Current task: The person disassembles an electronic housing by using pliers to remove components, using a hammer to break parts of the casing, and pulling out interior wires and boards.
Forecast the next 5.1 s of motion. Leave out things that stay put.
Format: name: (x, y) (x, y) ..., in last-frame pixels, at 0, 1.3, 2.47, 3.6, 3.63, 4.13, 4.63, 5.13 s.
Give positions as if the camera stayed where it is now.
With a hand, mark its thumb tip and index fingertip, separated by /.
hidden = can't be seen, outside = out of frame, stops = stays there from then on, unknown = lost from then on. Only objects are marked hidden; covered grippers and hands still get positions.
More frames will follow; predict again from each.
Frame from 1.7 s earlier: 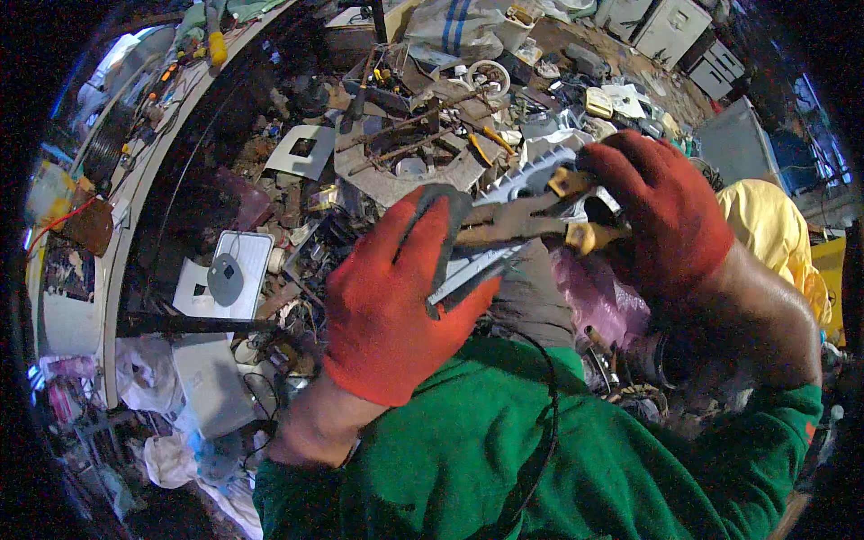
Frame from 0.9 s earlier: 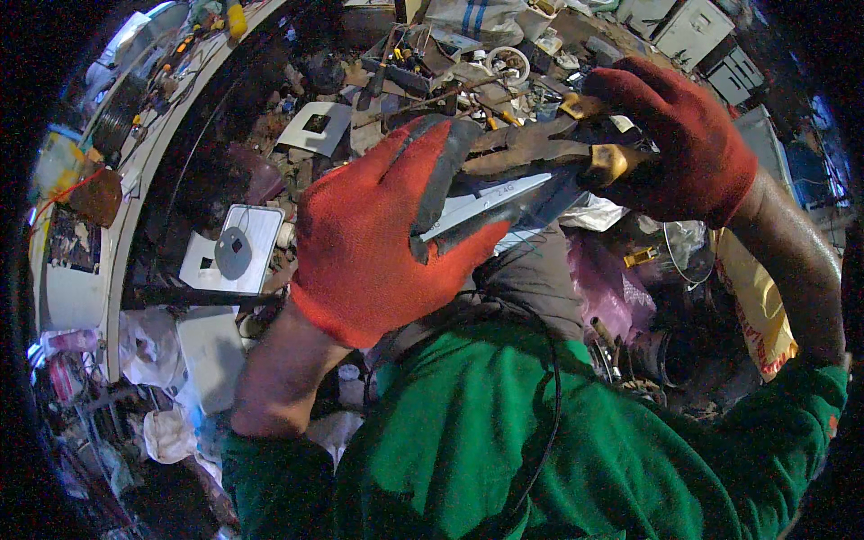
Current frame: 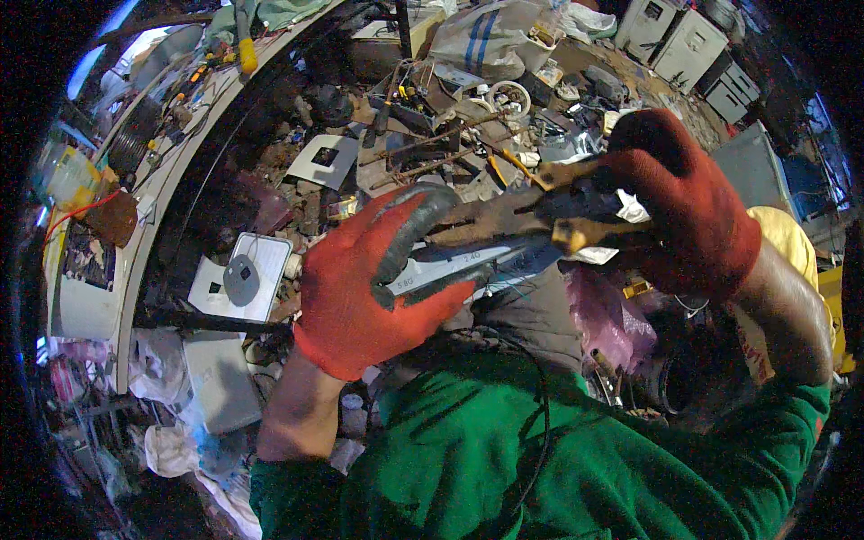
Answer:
yellow-handled pliers: (529, 213) (535, 235) (584, 255) (558, 210) (558, 215) (540, 240) (501, 228) (464, 185)
gray electronic housing box: (486, 263) (485, 272) (601, 214) (460, 194) (453, 197) (441, 212) (445, 210) (452, 211)
left hand: (461, 284)/(430, 194) (459, 320)/(432, 239) (418, 243)/(432, 205) (322, 197)/(325, 180) (326, 203)/(329, 187) (382, 231)/(373, 219) (396, 224)/(389, 227) (399, 225)/(391, 223)
right hand: (614, 249)/(599, 152) (614, 256)/(573, 164) (584, 315)/(586, 288) (548, 259)/(562, 238) (551, 264)/(563, 243) (541, 288)/(551, 260) (509, 272)/(513, 244) (476, 219)/(474, 194)

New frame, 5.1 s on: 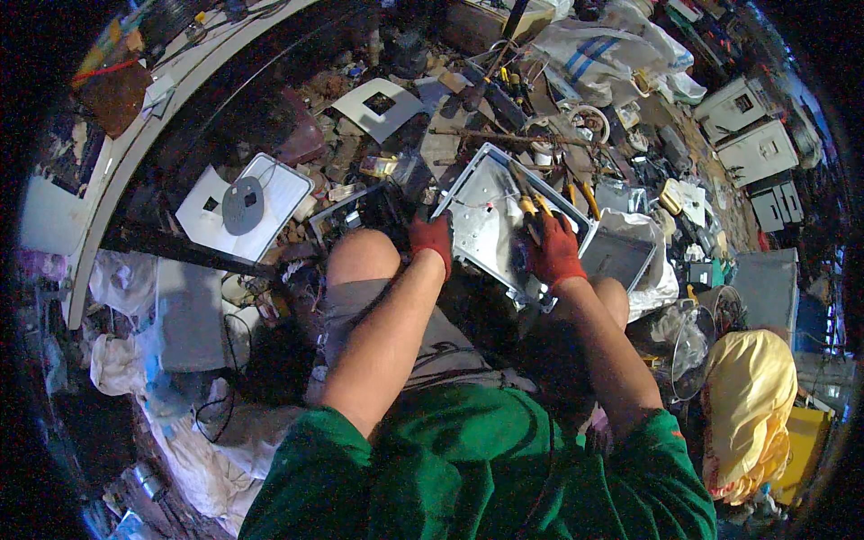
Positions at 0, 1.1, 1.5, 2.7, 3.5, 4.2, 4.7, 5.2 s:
yellow-handled pliers: (531, 198) (517, 196) (512, 198) hidden (516, 189) hidden hidden (513, 187)
black-and-yellow-handled long screwdriver: (475, 89) (475, 89) (475, 89) (330, 163) (352, 227) (360, 271) (359, 271) (381, 273)
left hand: (440, 212)/(430, 205) (462, 123)/(444, 84) (474, 92)/(458, 62) (303, 146)/(307, 134) (387, 233)/(378, 204) (381, 272)/(379, 252) (393, 268)/(385, 248) (418, 259)/(406, 242)
right hand: (529, 239)/(537, 213) (497, 249)/(515, 203) (495, 250)/(511, 204) unknown

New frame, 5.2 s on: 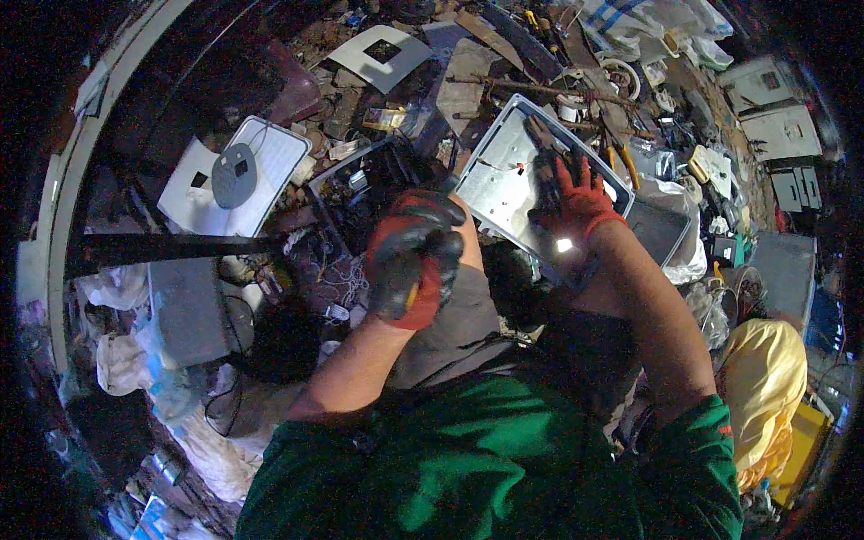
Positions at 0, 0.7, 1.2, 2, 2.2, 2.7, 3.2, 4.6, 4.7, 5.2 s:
yellow-handled pliers: (549, 150) (555, 168) stops
black-and-yellow-handled long screwdriver: (405, 263) (388, 219) (366, 197) (311, 173) (302, 158) (300, 149) (231, 177) (399, 148) (397, 125) (446, 113)
claw hammer: hidden hidden hidden hidden hidden (598, 385) hidden (732, 328) (729, 312) (702, 285)
left hand: (450, 245)/(436, 224) (416, 190)/(407, 170) (377, 180)/(370, 159) (324, 181)/(321, 144) (312, 174)/(307, 137) (330, 160)/(325, 117) (271, 171)/(280, 149) (427, 136)/(416, 119) (437, 119)/(422, 105) (488, 118)/(471, 98)
right hand: (536, 223)/(557, 158) (604, 156)/(615, 150) (630, 172)/(633, 166) (516, 277)/(521, 259) (525, 280)/(532, 262) (553, 331)/(572, 321) (594, 384)/(581, 373) (674, 390)/(702, 377) (676, 381)/(706, 364) (654, 388)/(670, 355)

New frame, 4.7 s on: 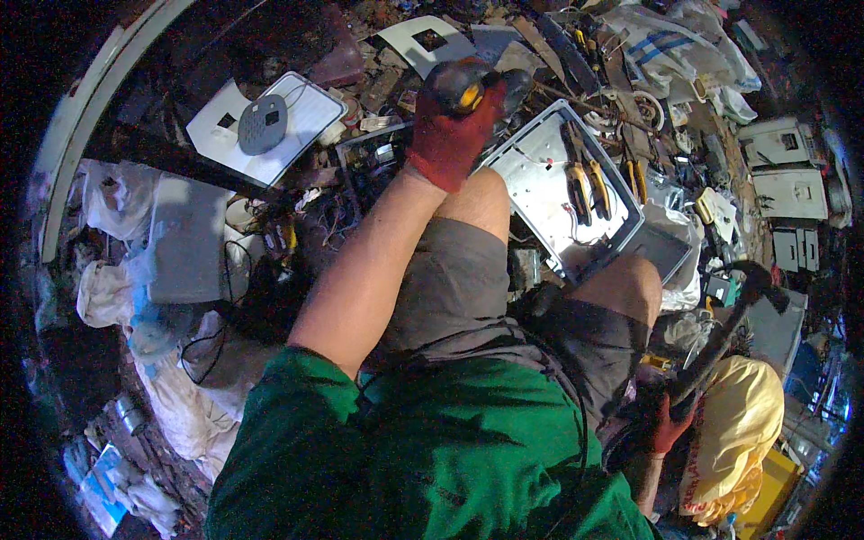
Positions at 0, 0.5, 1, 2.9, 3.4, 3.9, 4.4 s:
black-and-yellow-handled long screwdriver: (466, 92) (510, 93) (493, 87) (502, 116) (481, 115) (452, 112) (458, 107)
claw hammer: (720, 337) (699, 304) (633, 265) (647, 260) (542, 394) (688, 266) (670, 255)
left hand: (503, 95)/(493, 80) (547, 105)/(536, 86) (525, 94)/(522, 77) (539, 114)/(531, 109) (507, 115)/(501, 108) (497, 103)/(495, 96) (501, 107)/(491, 99)
right hand: (661, 397)/(691, 386) (641, 398)/(659, 369) (608, 372)/(610, 347) (628, 354)/(644, 305) (578, 407)/(631, 335) (649, 369)/(675, 311) (649, 357)/(656, 301)

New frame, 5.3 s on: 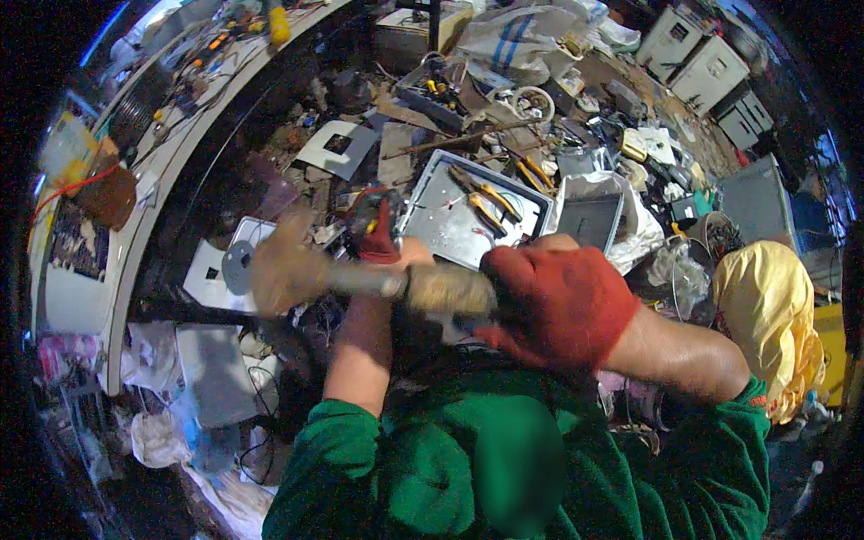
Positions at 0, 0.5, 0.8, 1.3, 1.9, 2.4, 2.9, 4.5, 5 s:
black-and-yellow-handled long screwdriver: (367, 216) (336, 221) (339, 217) (323, 221) (343, 217) (375, 208) (362, 229) (346, 220) (366, 221)
claw hammer: (391, 283) (441, 306) (440, 307) (481, 322) (473, 319) (417, 324) (370, 374) (475, 331) (454, 328)
left hand: (394, 194)/(389, 186) (357, 195)/(355, 185) (357, 192)/(354, 184) (343, 201)/(344, 197) (369, 197)/(366, 194) (397, 198)/(391, 191) (389, 205)/(386, 195) (385, 213)/(381, 201) (400, 211)/(392, 200)
right hand: (490, 328)/(509, 270) (516, 353)/(520, 303) (510, 355)/(518, 305) (530, 367)/(539, 318) (521, 363)/(528, 314) (495, 371)/(498, 307) (477, 401)/(494, 338) (522, 384)/(538, 340) (511, 385)/(531, 332)

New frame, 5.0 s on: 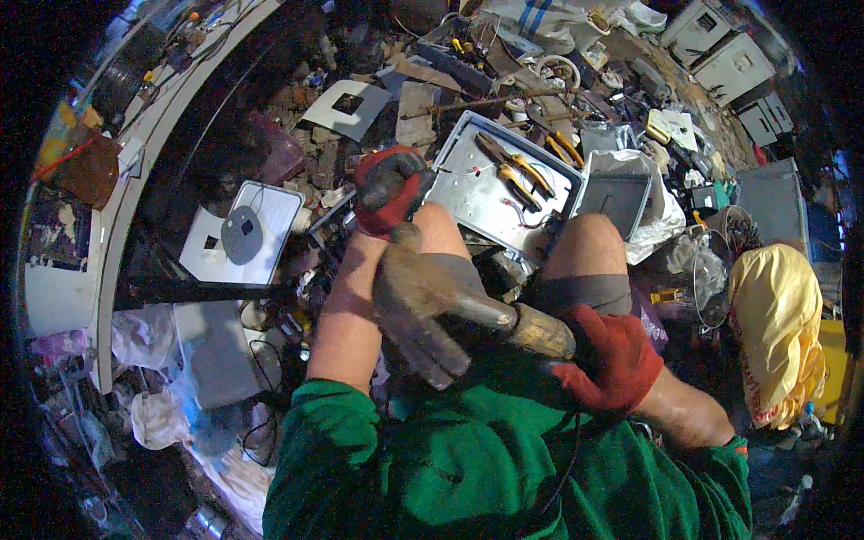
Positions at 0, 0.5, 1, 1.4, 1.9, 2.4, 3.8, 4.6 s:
yellow-handled pliers: (510, 167) (510, 167) (510, 167) (510, 167) (510, 167) (510, 167) (505, 164) (571, 234)
gray electronic housing box: (502, 188) (502, 188) (502, 188) (502, 188) (502, 188) (502, 188) (499, 190) (613, 238)
black-and-yellow-handled long screwdriver: (385, 186) (407, 166) (296, 166) (314, 183) (436, 117) (498, 109) (512, 60) (512, 60)
claw hammer: (493, 315) (445, 301) (569, 217) (577, 131) (554, 121) (572, 131) stops
left hand: (423, 176)/(416, 163) (438, 167)/(431, 152) (314, 162)/(300, 154) (337, 197)/(310, 173) (420, 129)/(441, 105) (476, 109)/(496, 95) (429, 204)/(417, 181) (578, 288)/(554, 229)
right hand: (551, 379)/(574, 322) (546, 380)/(578, 315) (606, 294)/(622, 250) (593, 158)/(610, 160) (574, 149)/(588, 145) (526, 167)/(542, 132) (516, 201)/(528, 151) (556, 238)/(550, 207)

